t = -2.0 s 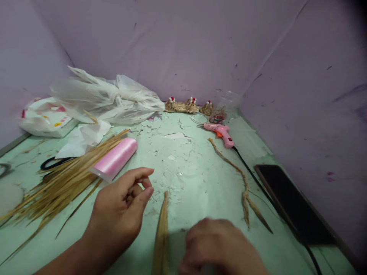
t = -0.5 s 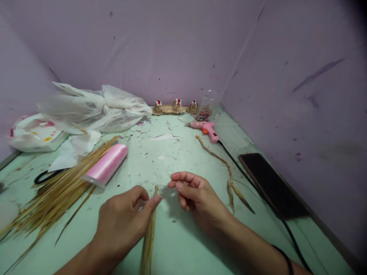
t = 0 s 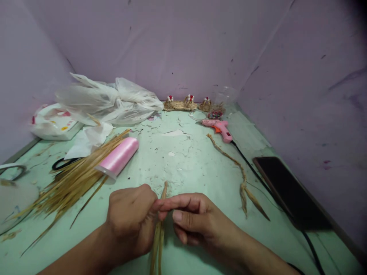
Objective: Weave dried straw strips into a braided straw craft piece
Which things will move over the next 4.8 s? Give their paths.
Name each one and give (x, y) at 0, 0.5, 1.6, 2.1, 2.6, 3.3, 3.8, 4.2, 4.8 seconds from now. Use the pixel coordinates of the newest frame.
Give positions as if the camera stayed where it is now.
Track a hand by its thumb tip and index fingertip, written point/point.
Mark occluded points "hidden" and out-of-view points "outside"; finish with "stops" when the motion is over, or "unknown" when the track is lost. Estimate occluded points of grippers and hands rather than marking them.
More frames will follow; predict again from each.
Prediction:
small bundle of dried straw strips: (159, 237) (161, 229) (162, 240) (169, 244) (157, 246) (221, 229) (208, 240) (202, 243) (196, 246)
left hand: (154, 201)/(152, 217) (163, 190)/(150, 201) (169, 200)/(165, 201) (169, 195)/(168, 199) (159, 178)/(154, 185) (125, 151)/(125, 156) (174, 196)/(166, 164) (166, 183)/(161, 191) (149, 165)/(148, 172)
right hand: (171, 219)/(157, 211) (199, 169)/(198, 167) (173, 189)/(169, 186) (170, 195)/(165, 183) (169, 197)/(167, 193) (191, 173)/(188, 165) (180, 188)/(184, 184) (178, 188)/(180, 185) (173, 197)/(174, 192)

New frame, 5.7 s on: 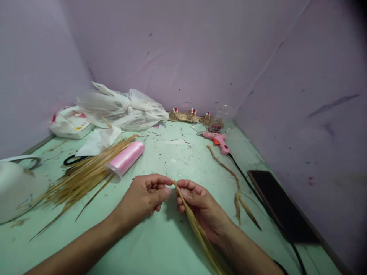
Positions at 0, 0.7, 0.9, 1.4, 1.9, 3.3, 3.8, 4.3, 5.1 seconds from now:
small bundle of dried straw strips: (198, 233) (197, 220) (202, 219) (201, 220) (195, 225) (183, 230) (182, 231) (181, 238) (179, 244)
left hand: (173, 190)/(172, 187) (175, 192)/(176, 165) (180, 183)/(182, 180) (179, 183)/(176, 190) (179, 186)/(179, 175) (181, 185)/(176, 191) (176, 190)/(176, 194) (176, 194)/(178, 199) (192, 172)/(200, 167)
right hand: (179, 191)/(179, 185) (183, 189)/(188, 187) (187, 186)/(193, 182) (186, 190)/(184, 178) (181, 189)/(178, 185) (183, 195)/(179, 198) (185, 194)/(185, 200) (180, 197)/(181, 201) (178, 203)/(181, 207)

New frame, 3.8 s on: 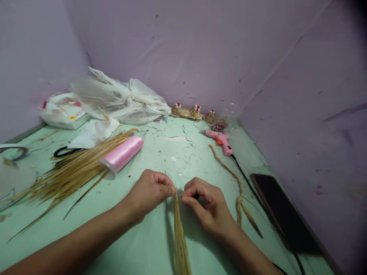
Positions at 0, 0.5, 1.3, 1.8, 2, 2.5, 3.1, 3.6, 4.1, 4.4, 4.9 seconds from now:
small bundle of dried straw strips: (180, 238) (179, 245) (176, 251) (175, 252) (175, 252) (175, 255) (194, 251) (190, 255) (190, 258) stops
left hand: (176, 192)/(175, 197) (175, 195)/(177, 201) (194, 173)/(203, 168) (173, 202)/(175, 208) (174, 201)/(174, 211) (175, 203)/(177, 206) (169, 199)/(176, 202) (168, 201)/(173, 206) (166, 201)/(171, 209) (161, 200)/(167, 207) (168, 198)/(176, 204)
right hand: (185, 197)/(185, 204) (180, 199)/(180, 203) (177, 205)/(180, 210) (176, 202)/(181, 203) (176, 202)/(182, 202) (179, 208)/(183, 206) (179, 204)/(176, 208) (178, 203)/(174, 211) stops

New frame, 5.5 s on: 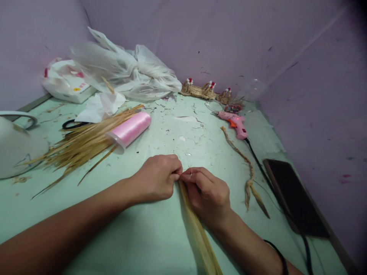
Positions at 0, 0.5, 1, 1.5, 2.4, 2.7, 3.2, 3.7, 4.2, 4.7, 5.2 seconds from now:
small bundle of dried straw strips: (197, 231) (198, 231) (202, 228) (201, 228) (201, 231) (202, 230) (203, 230) (202, 228) (205, 232) stops
thin piece of pink thread: (189, 174) (185, 174) (182, 173) (184, 172) hidden hidden hidden (183, 172) stops
left hand: (174, 175)/(176, 181) (172, 173)/(175, 178) (175, 171)/(175, 178) (178, 171)/(179, 177) (178, 178)/(177, 185) (176, 180)/(180, 187) (177, 178)/(178, 184) (178, 170)/(182, 175) (176, 175)/(180, 180) stops
right hand: (190, 177)/(183, 182) (191, 178)/(185, 182) (190, 177)/(186, 180) (183, 180)/(183, 180) (182, 179)/(188, 180) (184, 179)/(188, 180) (184, 179)/(189, 179) (188, 180)/(190, 184) stops

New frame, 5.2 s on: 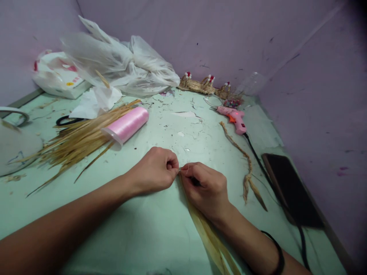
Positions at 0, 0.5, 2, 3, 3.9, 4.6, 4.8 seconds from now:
small bundle of dried straw strips: (204, 227) (207, 225) (206, 226) (213, 225) stops
left hand: (175, 170)/(177, 175) (174, 172)/(176, 176) (174, 172)/(175, 176) (175, 171)/(176, 175) (178, 167)/(181, 165) (176, 170)/(177, 175) (177, 170)/(177, 175)
right hand: (188, 175)/(183, 181) (185, 176)/(184, 178) (181, 175)/(184, 168) (185, 175)/(183, 175) (187, 175)/(186, 176) (183, 173)/(185, 172) (182, 175)/(184, 169)

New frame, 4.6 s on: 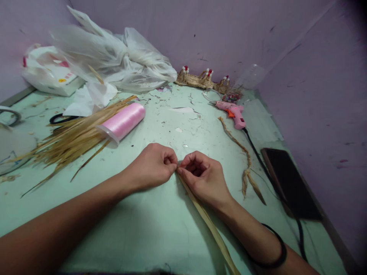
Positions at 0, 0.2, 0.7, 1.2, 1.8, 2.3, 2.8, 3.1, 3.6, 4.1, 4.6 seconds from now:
small bundle of dried straw strips: (210, 222) (209, 222) (209, 222) (213, 223) (215, 224) (215, 221) stops
left hand: (174, 167)/(175, 172) (174, 167)/(175, 172) (175, 166)/(174, 172) (173, 168)/(172, 172) (171, 168)/(173, 173) (173, 170)/(174, 175) (171, 169)/(172, 174) (170, 170)/(171, 174) (170, 169)/(173, 176) (171, 174)/(174, 182) (170, 172)/(174, 178)
right hand: (181, 169)/(183, 169) (180, 172)/(182, 166) (182, 167)/(185, 167) (183, 167)/(188, 166) (180, 179)/(182, 173) (184, 166)/(192, 165) (190, 165)/(193, 167) (194, 162)/(188, 159) (195, 153)/(199, 172) (198, 148)/(198, 162) (195, 175)/(196, 175)

